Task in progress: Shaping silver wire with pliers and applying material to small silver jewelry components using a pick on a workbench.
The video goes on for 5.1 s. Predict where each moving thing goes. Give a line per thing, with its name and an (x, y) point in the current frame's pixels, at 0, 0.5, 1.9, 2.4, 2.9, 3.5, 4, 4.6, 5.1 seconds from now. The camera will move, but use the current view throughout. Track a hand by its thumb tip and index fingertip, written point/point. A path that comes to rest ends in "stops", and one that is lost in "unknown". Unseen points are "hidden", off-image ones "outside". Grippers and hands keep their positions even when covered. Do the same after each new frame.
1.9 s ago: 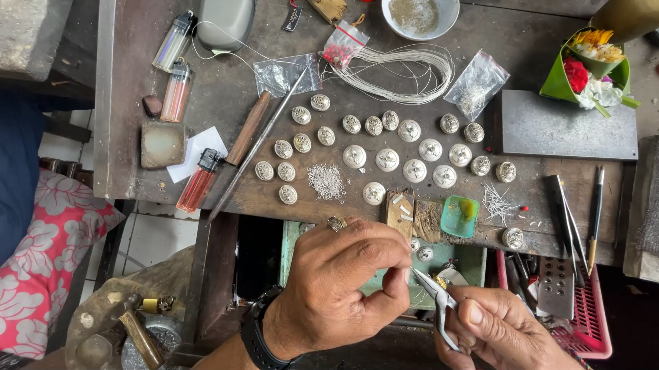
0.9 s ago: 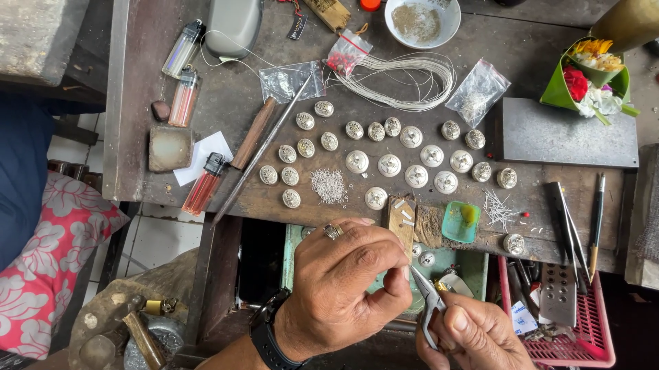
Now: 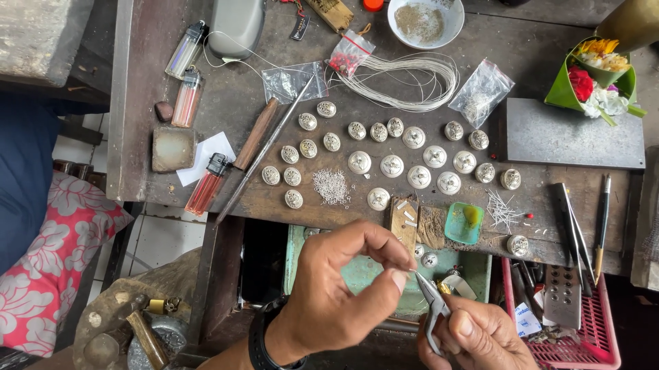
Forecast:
silver metal pliers: (438, 306) (436, 298) (480, 293) outside outside stops
black-handled wire snips: hidden hidden outside outside outside (633, 257) (435, 289) (420, 286) (422, 285)
small piece of silver wire: (413, 270) (412, 267) hidden hidden hidden hidden (402, 257) stops
left hand: (399, 273)/(406, 271) (404, 261)/(406, 267) (402, 265)/(402, 264) (400, 269)/(404, 269) (404, 274)/(410, 274) (428, 267)/(422, 276) (397, 251)/(393, 262) (390, 252)/(387, 264) (393, 251)/(387, 263)
right hand: (458, 319)/(458, 350) (453, 318)/(418, 337) (503, 319)/(496, 311) outside outside outside (442, 312)/(427, 329) (435, 309)/(428, 330) (435, 310)/(425, 330)

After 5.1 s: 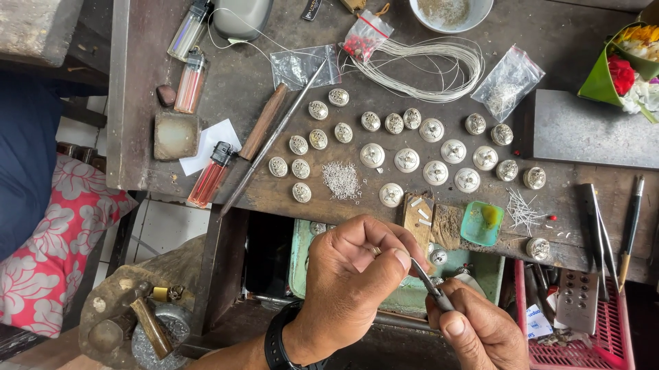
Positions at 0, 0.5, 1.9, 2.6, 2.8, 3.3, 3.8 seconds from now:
black-handled wire snips: (441, 298) (442, 298) (575, 350) outside (633, 236) outside outside
left hand: (406, 254)/(399, 267) (405, 257)/(399, 267) (476, 315)/(466, 323) (458, 337)/(462, 328) (434, 327)/(439, 332) (397, 311)/(411, 325) (434, 333)/(439, 314)
right hand: (448, 318)/(435, 335) (448, 320)/(435, 334) (554, 352)/(549, 365) (633, 260)/(654, 259) (614, 259)/(641, 268) outside outside

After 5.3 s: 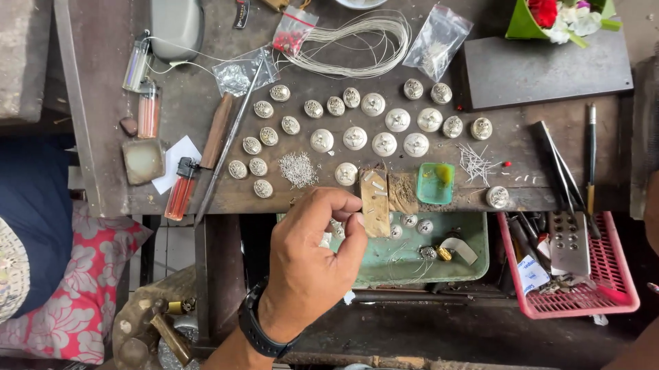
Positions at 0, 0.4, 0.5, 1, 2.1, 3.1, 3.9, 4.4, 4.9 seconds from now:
silver metal pliers: hidden hidden outside (435, 227) (412, 224) (411, 224) (417, 245) (401, 291) (388, 288)
small piece of silver wire: hidden hidden hidden hidden hidden hidden (360, 234) (356, 248) (352, 262)
left hand: (351, 215)/(354, 213) (361, 209)/(368, 208) (361, 210)/(371, 208) (334, 217)/(342, 211) (323, 224)/(343, 216) (321, 228)/(339, 227) (349, 239)/(353, 237) (339, 250)/(339, 257) (336, 257)/(337, 262)

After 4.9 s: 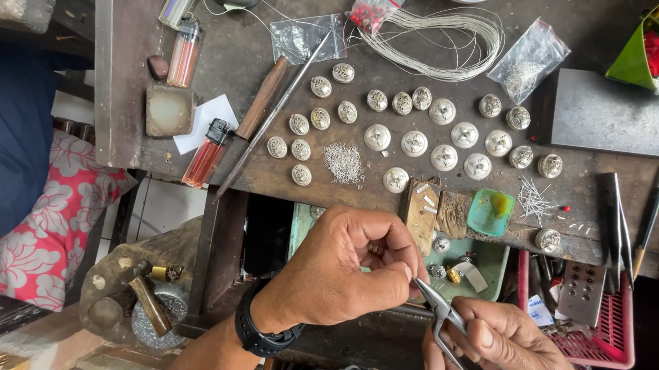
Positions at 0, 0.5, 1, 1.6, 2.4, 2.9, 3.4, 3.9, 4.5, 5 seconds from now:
silver metal pliers: (445, 313) (444, 313) (446, 313) (466, 314) (467, 317) (466, 318) (465, 320) (461, 319) (452, 317) (462, 316)
small piece of silver wire: (414, 279) (413, 279) (414, 279) (433, 274) (439, 282) (442, 287) (443, 289) (441, 287) (439, 284) (436, 278)
left hand: (407, 273)/(412, 280) (404, 273)/(412, 283) (405, 275)/(412, 285) (431, 275)/(438, 266) (432, 275)/(439, 286) (437, 280)/(442, 285) (441, 289)/(443, 287) (440, 287)/(440, 288) (435, 283)/(432, 287) (430, 288)/(439, 273)
right hand: (475, 330)/(474, 351) (475, 329)/(481, 356) (474, 324)/(482, 357) (497, 325)/(503, 358) (497, 327)/(501, 362) (499, 332)/(499, 366) (499, 334)/(496, 366) (495, 334)/(494, 368) (479, 337)/(478, 367) (493, 335)/(493, 366)

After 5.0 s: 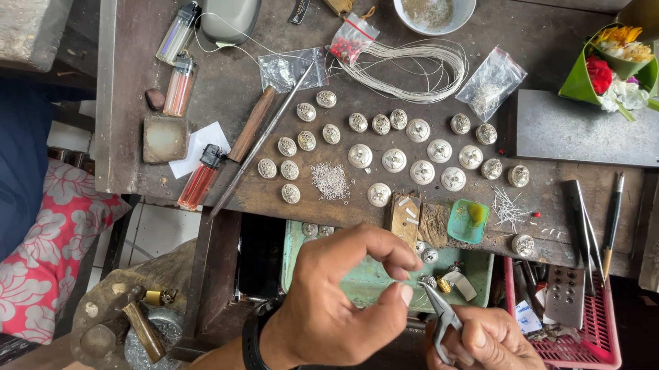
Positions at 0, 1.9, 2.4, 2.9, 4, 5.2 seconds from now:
silver metal pliers: (446, 318) (500, 290) outside outside stops
black-handled wire snips: hidden outside outside outside (423, 288) (417, 290)
small piece of silver wire: (418, 282) hidden hidden hidden (396, 256) (393, 254)
right hand: (471, 331)/(475, 363) (585, 330)/(565, 316) outside outside (441, 311)/(431, 333) (436, 312)/(429, 329)

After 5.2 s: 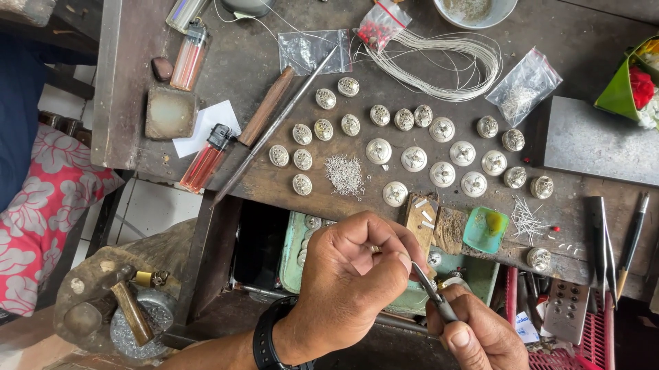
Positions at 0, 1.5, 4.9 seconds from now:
black-handled wire snips: (442, 305) (574, 362) hidden
left hand: (406, 260)/(400, 268) (484, 330)/(477, 337) (431, 226)/(423, 222)
right hand: (454, 327)/(440, 342) (504, 345)/(515, 349) unknown

